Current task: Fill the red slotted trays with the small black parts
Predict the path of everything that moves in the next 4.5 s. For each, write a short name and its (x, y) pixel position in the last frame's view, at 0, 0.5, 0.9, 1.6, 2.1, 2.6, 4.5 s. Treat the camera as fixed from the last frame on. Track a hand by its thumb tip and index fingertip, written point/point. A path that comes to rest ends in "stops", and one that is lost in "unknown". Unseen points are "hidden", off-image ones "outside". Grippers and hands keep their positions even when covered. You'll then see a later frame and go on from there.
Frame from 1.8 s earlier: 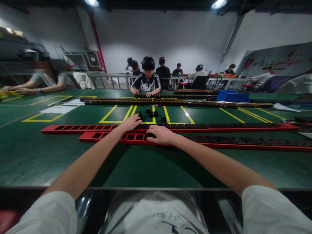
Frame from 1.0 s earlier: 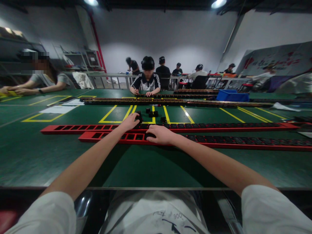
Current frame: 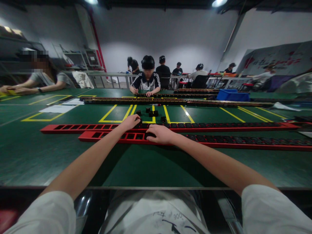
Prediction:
small black part: (138, 122) (142, 117) (142, 119) (142, 121) stops
left hand: (139, 120)/(140, 119) (142, 118)/(144, 115) (141, 118)/(145, 115) (139, 119)/(144, 117) (144, 121)/(147, 120) (144, 122)/(146, 120) unknown

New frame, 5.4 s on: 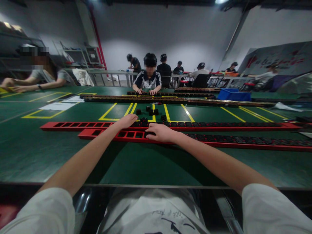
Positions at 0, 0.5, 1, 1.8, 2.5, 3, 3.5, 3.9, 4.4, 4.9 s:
long red slotted tray: (174, 126) (174, 127) (172, 126) (184, 124) (188, 124) (183, 123) (186, 124) stops
left hand: (137, 118)/(138, 121) (132, 125)/(129, 127) (133, 122)/(127, 125) (127, 125)/(125, 120) (130, 126)/(127, 121) (138, 125)/(136, 117) (144, 126)/(146, 115) (143, 125)/(147, 113) stops
right hand: (146, 137)/(146, 134) (165, 133)/(164, 125) (164, 131)/(166, 124) (181, 129)/(180, 123) (177, 122)/(175, 118) (152, 115)/(153, 114) (149, 118)/(147, 115) (152, 117)/(148, 110) stops

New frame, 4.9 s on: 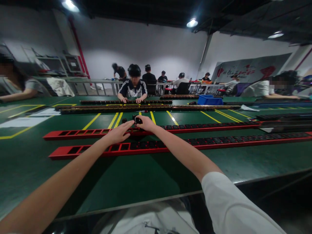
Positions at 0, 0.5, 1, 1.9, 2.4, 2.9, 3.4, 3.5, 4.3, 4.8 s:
left hand: (130, 133)/(134, 122) (128, 132)/(135, 122) (129, 133)/(135, 120) (130, 134)/(135, 122) (130, 133)/(135, 125) (128, 135)/(130, 132) stops
right hand: (136, 125)/(135, 119) (136, 123)/(135, 119) (138, 124)/(136, 116) (141, 124)/(134, 119) (138, 126)/(133, 123) (138, 129)/(133, 126) stops

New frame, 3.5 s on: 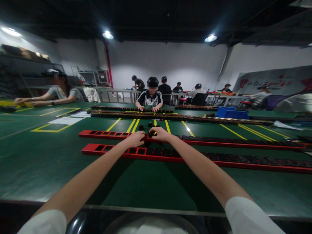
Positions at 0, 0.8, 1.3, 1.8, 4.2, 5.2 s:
left hand: (144, 141)/(145, 139) (144, 141)/(145, 139) (144, 141)/(145, 140) (144, 141)/(145, 139) (144, 132)/(142, 133) (145, 135)/(149, 132)

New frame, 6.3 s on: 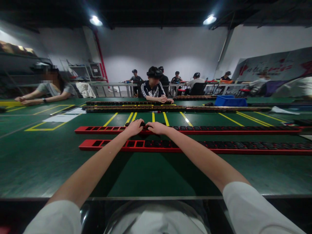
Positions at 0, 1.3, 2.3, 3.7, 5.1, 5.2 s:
left hand: (142, 126)/(144, 123) (141, 122)/(146, 121) (142, 119)/(145, 121) (146, 130)/(147, 125) (145, 125)/(145, 122) (145, 127)/(146, 123)

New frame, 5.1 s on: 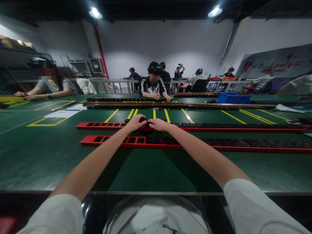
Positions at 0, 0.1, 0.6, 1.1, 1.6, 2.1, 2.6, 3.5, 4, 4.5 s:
small black part: (127, 121) (127, 121) (127, 121) (127, 121) (127, 121) (127, 121) (127, 121) (137, 120) (140, 120) (140, 120)
left hand: (146, 122)/(146, 119) (146, 123)/(146, 120) (145, 125)/(147, 122) (147, 126)/(147, 123) (148, 126)/(148, 123) (146, 122)/(147, 125) (147, 124)/(146, 126) (137, 121)/(137, 119) (139, 118)/(141, 117) (136, 115)/(138, 116)

